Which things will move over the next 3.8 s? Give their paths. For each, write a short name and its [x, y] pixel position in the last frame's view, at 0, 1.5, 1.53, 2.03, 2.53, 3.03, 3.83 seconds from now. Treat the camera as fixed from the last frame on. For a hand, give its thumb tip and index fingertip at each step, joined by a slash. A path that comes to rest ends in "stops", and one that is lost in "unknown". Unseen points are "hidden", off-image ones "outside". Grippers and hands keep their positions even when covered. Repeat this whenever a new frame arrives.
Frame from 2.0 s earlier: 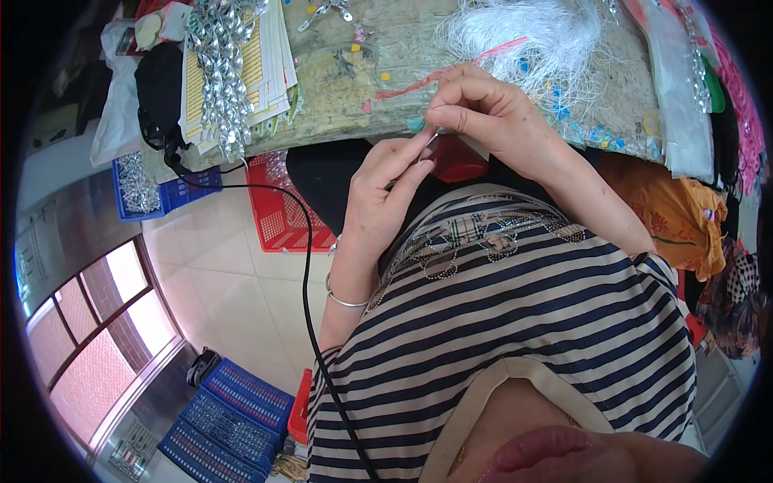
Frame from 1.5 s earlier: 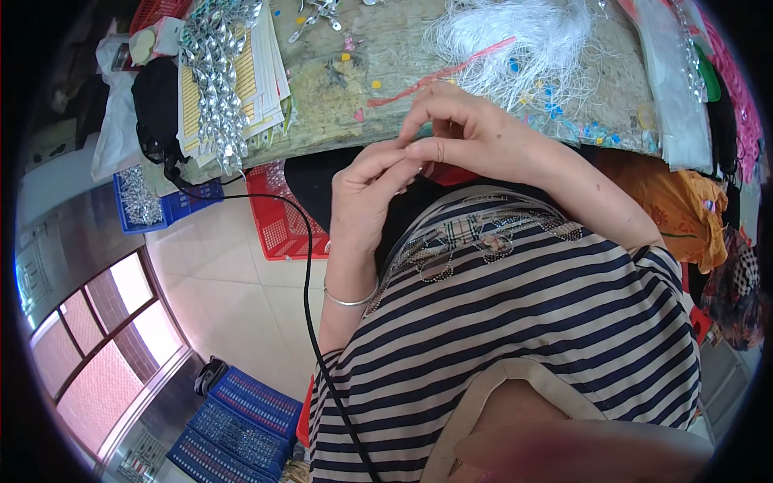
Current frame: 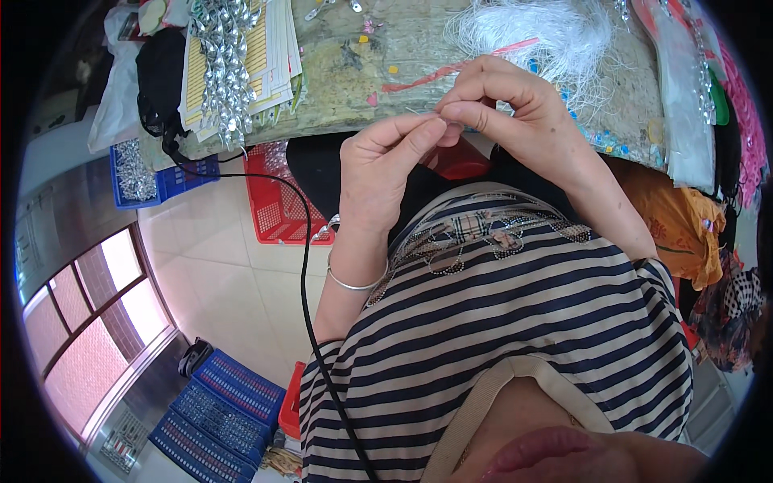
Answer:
twisted silver ornament: [329, 227] [331, 225] [331, 225] [332, 226] [332, 223] [334, 223] [343, 219]
thin white string: [481, 118] [475, 132] [459, 136] [454, 130] [458, 123] [462, 116] [462, 130]
left hand: [434, 127]/[443, 118] [460, 150]/[463, 145] [459, 148]/[462, 144] [457, 144]/[462, 139] [455, 148]/[461, 139] [442, 129]/[444, 120] [451, 136]/[453, 129]
right hand: [458, 111]/[452, 106] [454, 132]/[454, 132] [454, 130]/[455, 128] [456, 115]/[450, 119] [458, 135]/[452, 126] [490, 100]/[472, 103] [477, 135]/[469, 130]

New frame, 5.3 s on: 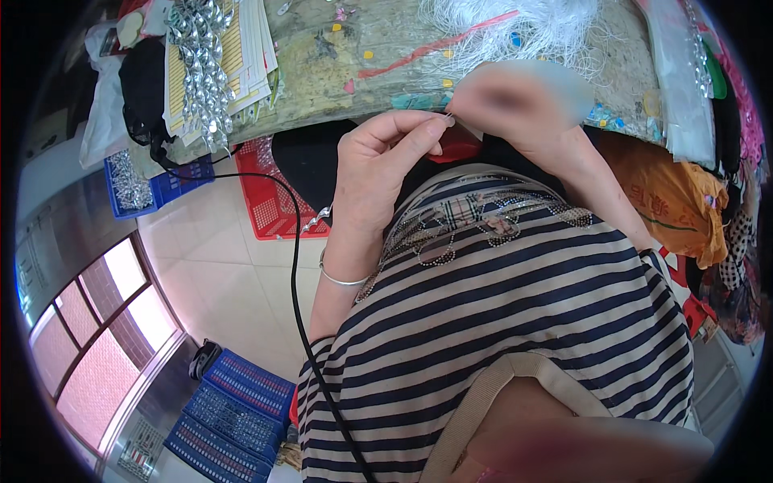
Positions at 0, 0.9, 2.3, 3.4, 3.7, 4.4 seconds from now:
thin white string: [448, 116] [438, 111] [445, 110] [448, 104] [447, 97] [432, 115]
left hand: [437, 128]/[443, 118] [430, 124]/[431, 112] [435, 124]/[436, 112] [421, 125]/[421, 113] [424, 121]/[423, 109] [422, 118]/[425, 108]
right hand: [462, 111]/[459, 110] [454, 107]/[458, 102] [453, 106]/[451, 104] [484, 91]/[486, 89] [476, 91]/[464, 99] [451, 123]/[447, 118]

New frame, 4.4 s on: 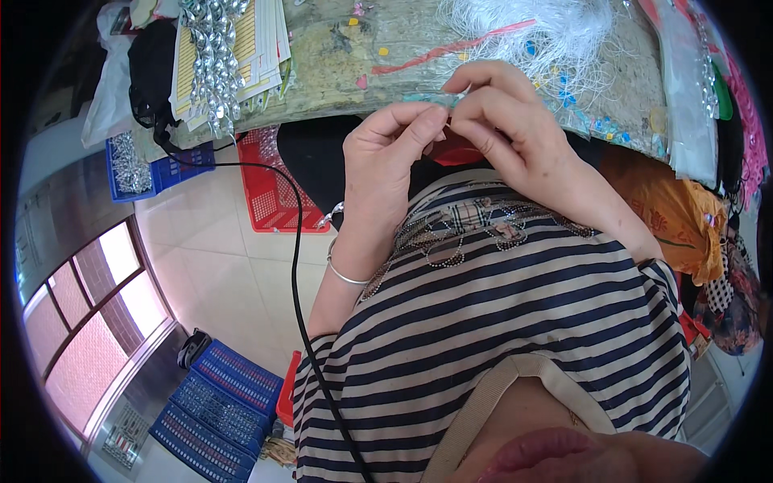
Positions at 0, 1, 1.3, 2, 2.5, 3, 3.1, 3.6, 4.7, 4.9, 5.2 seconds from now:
twisted silver ornament: [331, 215] [338, 206] [340, 203] [334, 211] [334, 208] [315, 219] [310, 220] [429, 145] hidden hidden hidden
thin white string: [448, 115] [442, 107] [442, 105] [448, 107] [452, 116] [456, 126] [441, 123] [503, 70] hidden hidden hidden
left hand: [438, 117]/[440, 107] [442, 121]/[440, 115] [444, 124]/[443, 114] [442, 117]/[446, 108] [450, 122]/[451, 111] [438, 140]/[445, 137] [423, 146]/[430, 144] [404, 186]/[414, 174] [297, 64]/[282, 37] [357, 80]/[344, 49] [404, 52]/[374, 1]
right hand: [466, 124]/[464, 118] [467, 113]/[461, 103] [467, 114]/[464, 104] [469, 103]/[458, 97] [459, 108]/[453, 106] [511, 47]/[506, 61] [556, 17]/[550, 27] outside outside outside outside

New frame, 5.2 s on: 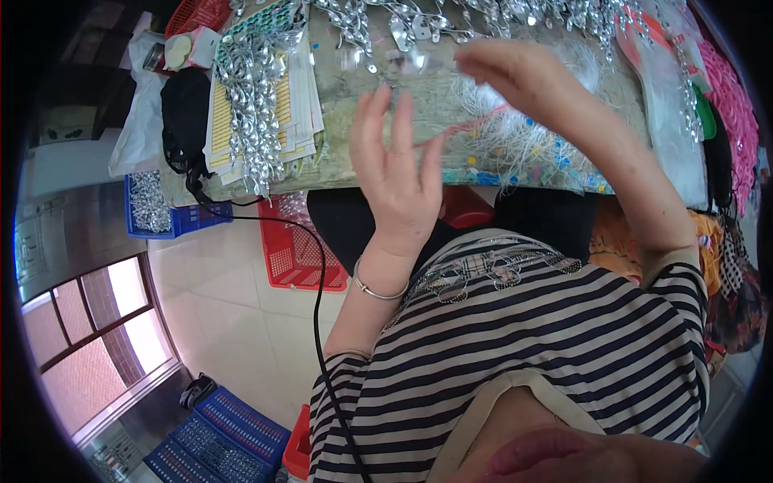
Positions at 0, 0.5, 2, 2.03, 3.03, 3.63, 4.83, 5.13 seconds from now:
twisted silver ornament: [408, 62] [490, 160] [440, 135] [442, 131] [380, 124] [424, 157] [428, 149] [427, 149]
thin white string: hidden hidden [509, 110] [509, 110] [451, 130] [460, 182] [469, 166] [470, 166]
left hand: [428, 138]/[408, 97] [479, 193]/[476, 151] [477, 158]/[466, 142] [481, 153]/[469, 136] [421, 143]/[412, 142] [456, 179]/[455, 180] [433, 174]/[430, 144] [433, 174]/[430, 147]
right hand: [478, 75]/[468, 62] [502, 114]/[496, 115] [528, 108]/[519, 107] [527, 108]/[519, 107] [565, 85]/[565, 80] [472, 181]/[467, 174] [479, 166]/[482, 168] [480, 168]/[485, 171]

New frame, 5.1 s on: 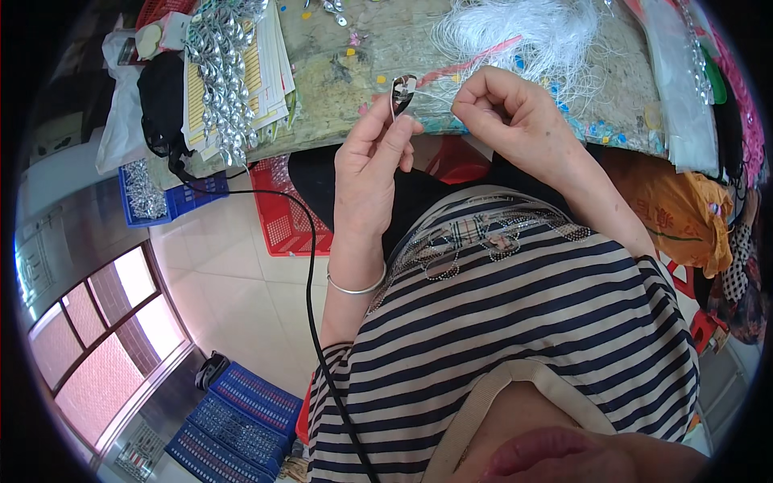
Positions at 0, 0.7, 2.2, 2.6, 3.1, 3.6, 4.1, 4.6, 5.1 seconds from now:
twisted silver ornament: [402, 97] [415, 104] [364, 256] [366, 280] [379, 316] [377, 314] [378, 352] [370, 361] [377, 381]
thin white string: [448, 110] [447, 110] [491, 229] [497, 251] [484, 267] [473, 263] [465, 277] [439, 271] [462, 286]
left hand: [407, 122]/[404, 93] [421, 128]/[414, 95] [456, 237]/[457, 213] [456, 261]/[456, 237] [466, 269]/[466, 255] [463, 270]/[458, 258] [458, 286]/[458, 274] [455, 291]/[459, 282] [437, 307]/[446, 299]
right hand: [460, 112]/[467, 115] [460, 111]/[464, 114] [465, 230]/[465, 233] [473, 253]/[471, 254] [464, 277]/[459, 272] [459, 283]/[456, 273] [453, 299]/[444, 291] [432, 169]/[428, 150] [434, 133]/[445, 129]

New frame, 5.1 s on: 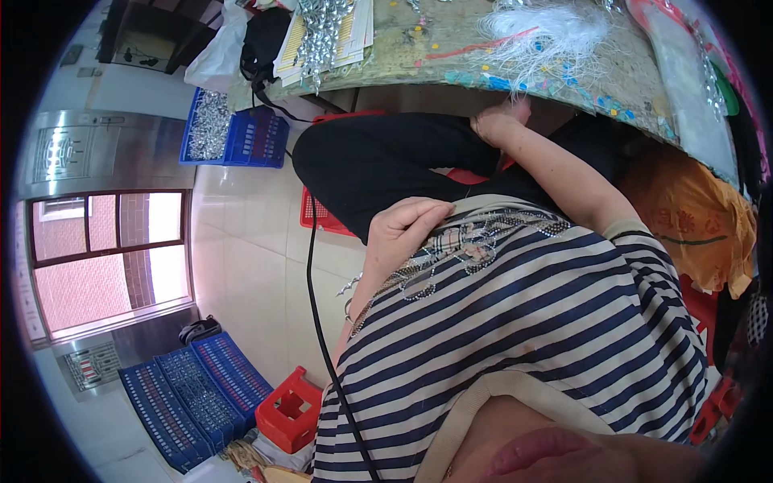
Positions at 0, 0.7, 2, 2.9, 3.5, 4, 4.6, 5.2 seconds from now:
twisted silver ornament: [353, 283] hidden [393, 125] hidden hidden hidden hidden hidden
thin white string: [466, 196] hidden [434, 87] [461, 38] [455, 23] [465, 39] [453, 49] [456, 57]
left hand: [438, 212]/[449, 207] [439, 169]/[449, 164] [386, 108]/[399, 106] [442, 53]/[455, 60] [442, 36]/[456, 39] [460, 48]/[474, 54] [458, 60]/[472, 68] [461, 66]/[476, 77]
right hand: [474, 120]/[486, 124] [500, 149]/[509, 149] [482, 54]/[477, 59] [480, 27]/[479, 30] [470, 5]/[465, 13] [472, 31]/[465, 33] [458, 37]/[454, 42] [453, 45]/[450, 47]

